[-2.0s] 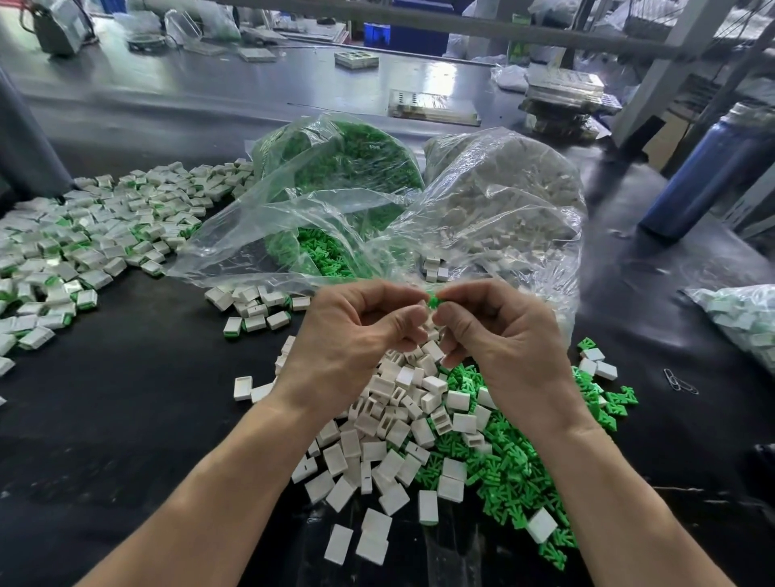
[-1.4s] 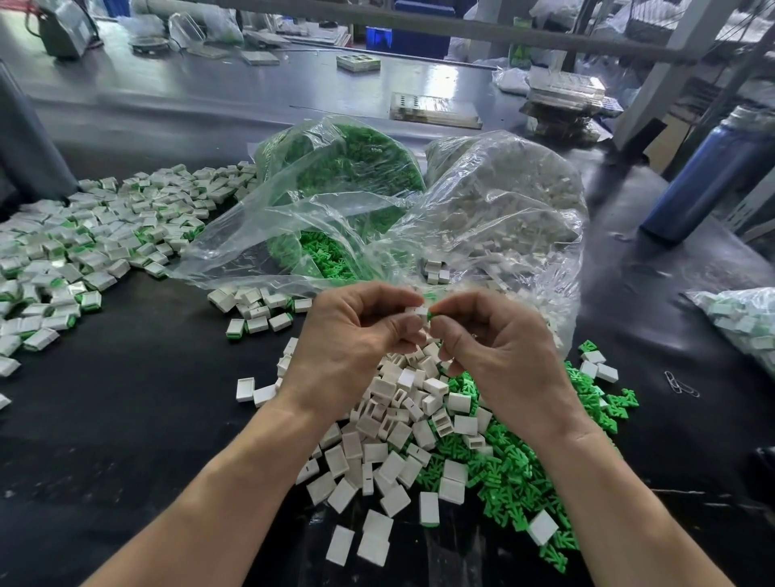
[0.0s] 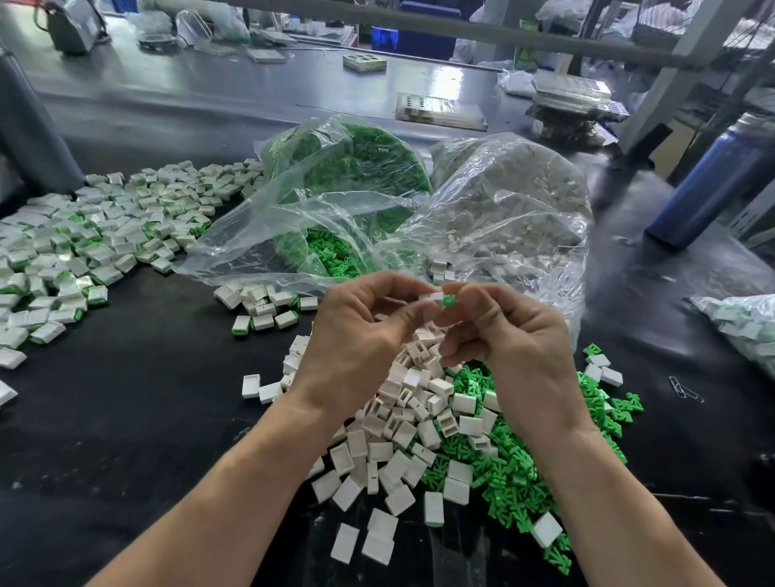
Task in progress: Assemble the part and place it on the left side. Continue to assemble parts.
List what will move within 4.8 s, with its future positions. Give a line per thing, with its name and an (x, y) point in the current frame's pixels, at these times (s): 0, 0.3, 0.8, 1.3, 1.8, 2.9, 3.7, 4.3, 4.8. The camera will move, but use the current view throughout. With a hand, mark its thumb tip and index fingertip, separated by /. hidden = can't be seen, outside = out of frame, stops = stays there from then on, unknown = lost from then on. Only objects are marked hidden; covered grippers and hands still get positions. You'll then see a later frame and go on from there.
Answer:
white plastic housing: (434, 299) (450, 298) (465, 308) (479, 316) (477, 322) (433, 299) (377, 295) hidden hidden
green plastic clip: (448, 300) (464, 297) (475, 309) (490, 316) (489, 321) (447, 300) (387, 296) hidden hidden
left hand: (433, 308)/(435, 298) (450, 308)/(448, 301) (463, 320)/(461, 311) (481, 328)/(478, 315) (483, 337)/(486, 324) (445, 311)/(440, 297) (386, 310)/(387, 293) (288, 292)/(290, 291) (348, 315)/(348, 313)
right hand: (468, 291)/(444, 291) (479, 275)/(418, 332) (485, 276)/(432, 333) (492, 281)/(452, 319) (490, 292)/(440, 301) (459, 302)/(450, 293) (456, 322)/(452, 313) (474, 345)/(486, 354) (481, 360)/(491, 357)

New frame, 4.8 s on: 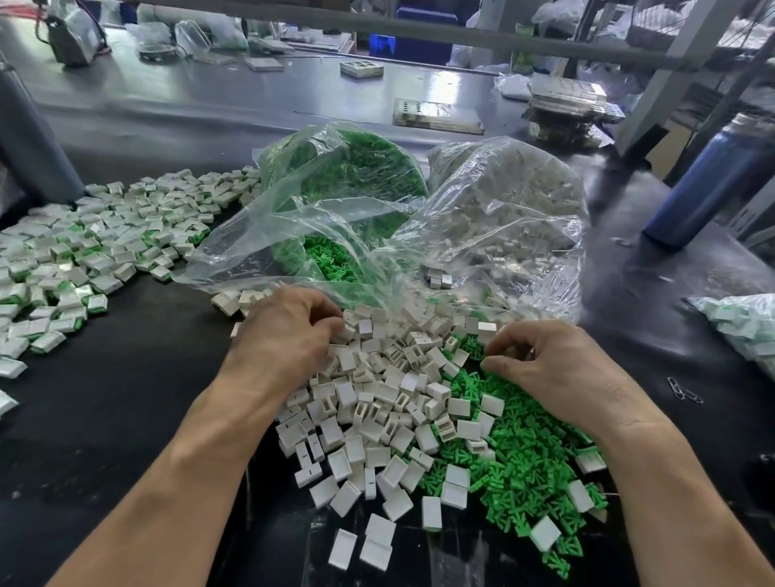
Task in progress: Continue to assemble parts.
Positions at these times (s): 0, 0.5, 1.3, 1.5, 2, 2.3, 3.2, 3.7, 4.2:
white plastic housing: hidden hidden (378, 297) (389, 303) (406, 309) (403, 306) (408, 300) (416, 307) (416, 314)
green plastic clip: hidden hidden hidden hidden hidden hidden (467, 311) (447, 313) (433, 313)
left hand: (346, 321)/(346, 319) (358, 326)/(348, 307) (377, 308)/(380, 284) (386, 311)/(392, 295) (400, 316)/(408, 301) (396, 309)/(408, 295) (404, 308)/(409, 292) (408, 313)/(410, 303) (418, 327)/(421, 309)
right hand: (479, 364)/(489, 361) (473, 365)/(484, 367) (468, 345)/(459, 323) (468, 335)/(468, 332) (476, 333)/(475, 332) (474, 332)/(474, 327) (471, 311)/(465, 308) (450, 324)/(443, 307) (436, 327)/(440, 311)

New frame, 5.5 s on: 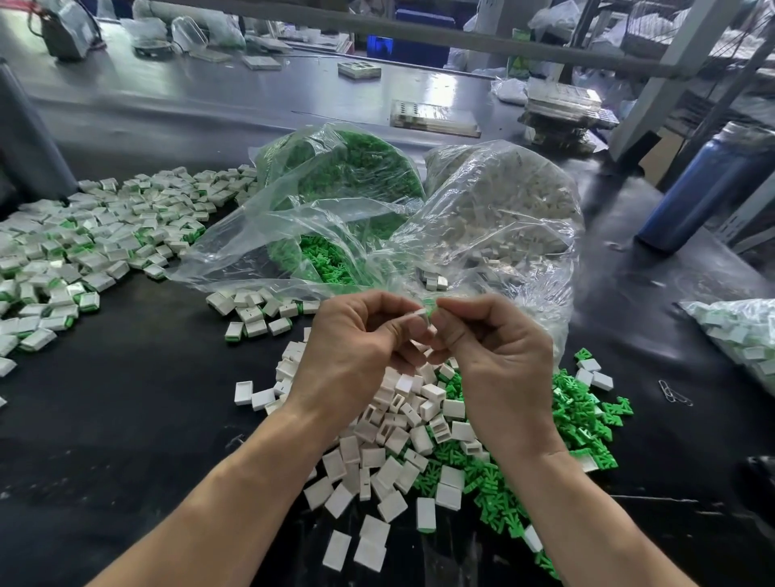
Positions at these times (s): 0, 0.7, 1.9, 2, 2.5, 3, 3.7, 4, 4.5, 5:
white plastic housing: (418, 313) (424, 306) (418, 323) (421, 319) (422, 313) (420, 317) (431, 318) (432, 320) (455, 320) (461, 326)
green plastic clip: (429, 309) (436, 303) hidden hidden (433, 312) (429, 317) (443, 317) (445, 317) (466, 322) (472, 323)
left hand: (420, 321)/(422, 322) (427, 315)/(427, 309) (412, 331)/(421, 322) (414, 328)/(423, 318) (422, 325)/(424, 319) (422, 324)/(425, 317) (435, 326)/(439, 295) (434, 336)/(439, 311) (456, 334)/(453, 321) (468, 337)/(466, 328)
right hand: (434, 320)/(438, 311) (441, 310)/(447, 301) (432, 333)/(426, 327) (435, 328)/(432, 320) (440, 321)/(436, 319) (438, 323)/(432, 321) (441, 317)/(438, 327) (447, 319)/(440, 333) (482, 281)/(430, 342) (475, 300)/(426, 308)

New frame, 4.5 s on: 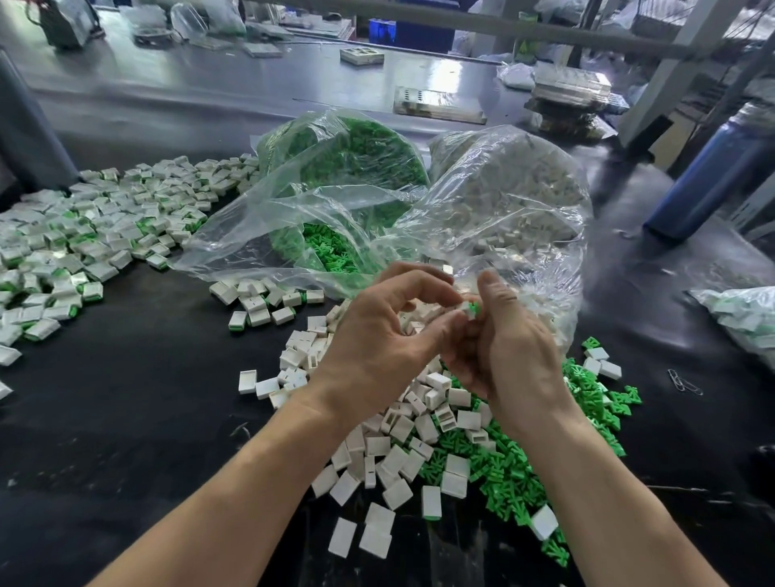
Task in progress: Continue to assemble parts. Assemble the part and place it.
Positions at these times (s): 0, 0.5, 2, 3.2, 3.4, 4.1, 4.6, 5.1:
white plastic housing: hidden hidden hidden hidden (349, 303) (382, 287) (390, 289) (428, 297)
left hand: (462, 321)/(459, 309) (474, 325)/(473, 316) (342, 290)/(342, 288) (360, 321)/(350, 301) (363, 307)/(345, 292) (391, 295)/(379, 273) (396, 297)/(387, 276) (441, 313)/(423, 291)
right hand: (490, 268)/(436, 331) (482, 287)/(432, 295) (476, 304)/(474, 316) (476, 348)/(479, 337) (465, 353)/(475, 354) (478, 351)/(488, 356) (499, 340)/(493, 340) (460, 302)/(456, 291)

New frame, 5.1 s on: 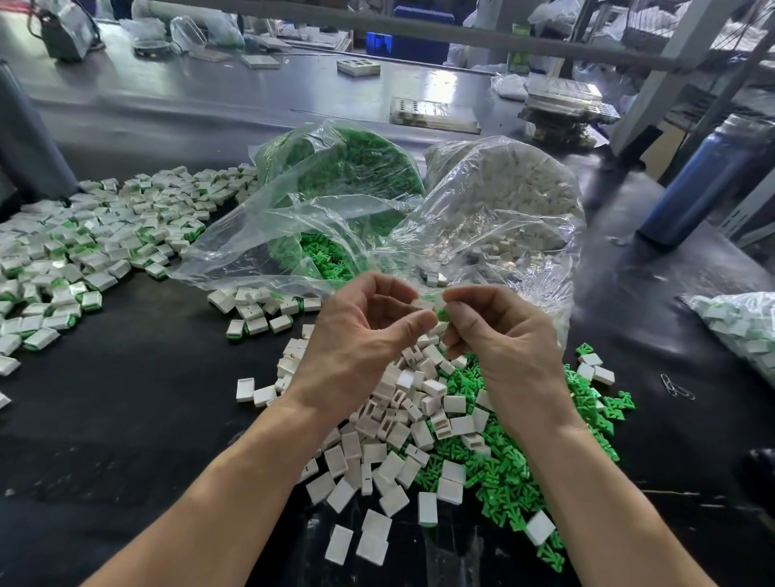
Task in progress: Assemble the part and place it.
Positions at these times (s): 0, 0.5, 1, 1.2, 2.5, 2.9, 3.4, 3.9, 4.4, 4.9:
white plastic housing: (421, 305) (418, 299) (425, 309) (424, 311) (425, 318) (437, 315) (462, 327) (463, 327) (461, 328) (453, 315)
green plastic clip: (443, 315) (430, 307) (438, 305) (436, 310) (431, 315) (449, 315) (472, 326) (473, 324) (468, 319) (462, 314)
left hand: (434, 320)/(417, 299) (431, 313)/(414, 302) (433, 323)/(422, 314) (430, 324)/(422, 314) (428, 330)/(428, 327) (442, 325)/(436, 318) (468, 339)/(463, 333) (472, 338)/(468, 333) (472, 339)/(467, 333) (459, 330)/(454, 321)
right hand: (453, 309)/(449, 299) (436, 314)/(433, 306) (448, 312)/(447, 297) (443, 321)/(440, 306) (438, 321)/(434, 318) (481, 277)/(439, 303) (471, 292)/(427, 317) (475, 297)/(428, 316) (472, 297)/(423, 305) (482, 279)/(432, 335)

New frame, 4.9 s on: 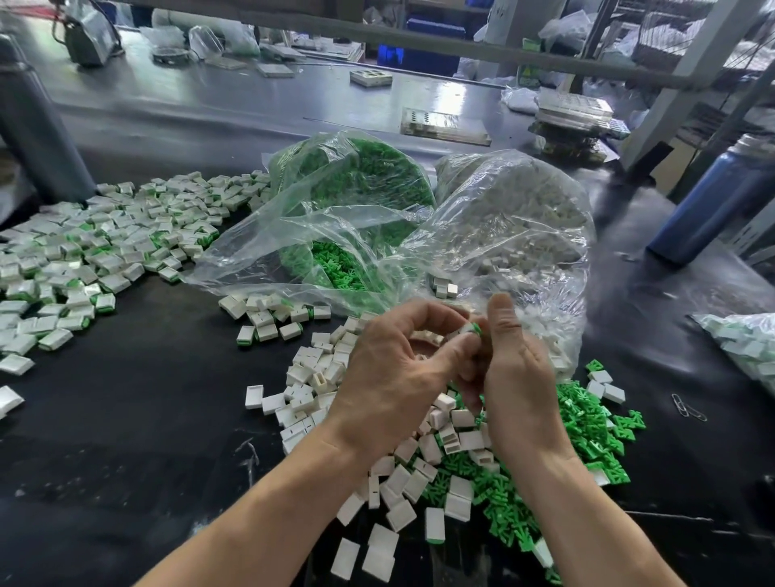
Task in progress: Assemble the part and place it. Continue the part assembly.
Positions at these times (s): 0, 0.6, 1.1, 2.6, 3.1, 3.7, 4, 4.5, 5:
white plastic housing: (466, 329) (433, 329) (377, 312) hidden hidden hidden hidden hidden hidden
green plastic clip: (476, 328) (442, 327) (385, 311) hidden hidden hidden hidden hidden hidden
left hand: (472, 344)/(468, 335) (444, 344)/(442, 332) (385, 322)/(389, 305) (319, 307)/(314, 308) (335, 316)/(337, 321) (360, 315)/(367, 309) (364, 327)/(354, 327) (389, 344)/(366, 337) (382, 348)/(365, 337)
right hand: (496, 294)/(445, 348) (448, 340)/(444, 326) (462, 332)/(462, 316) (477, 339)/(477, 349) (484, 355)/(483, 350) (491, 353)/(506, 365) (478, 379)/(498, 361) (453, 356)/(457, 351) (446, 327)/(455, 331)

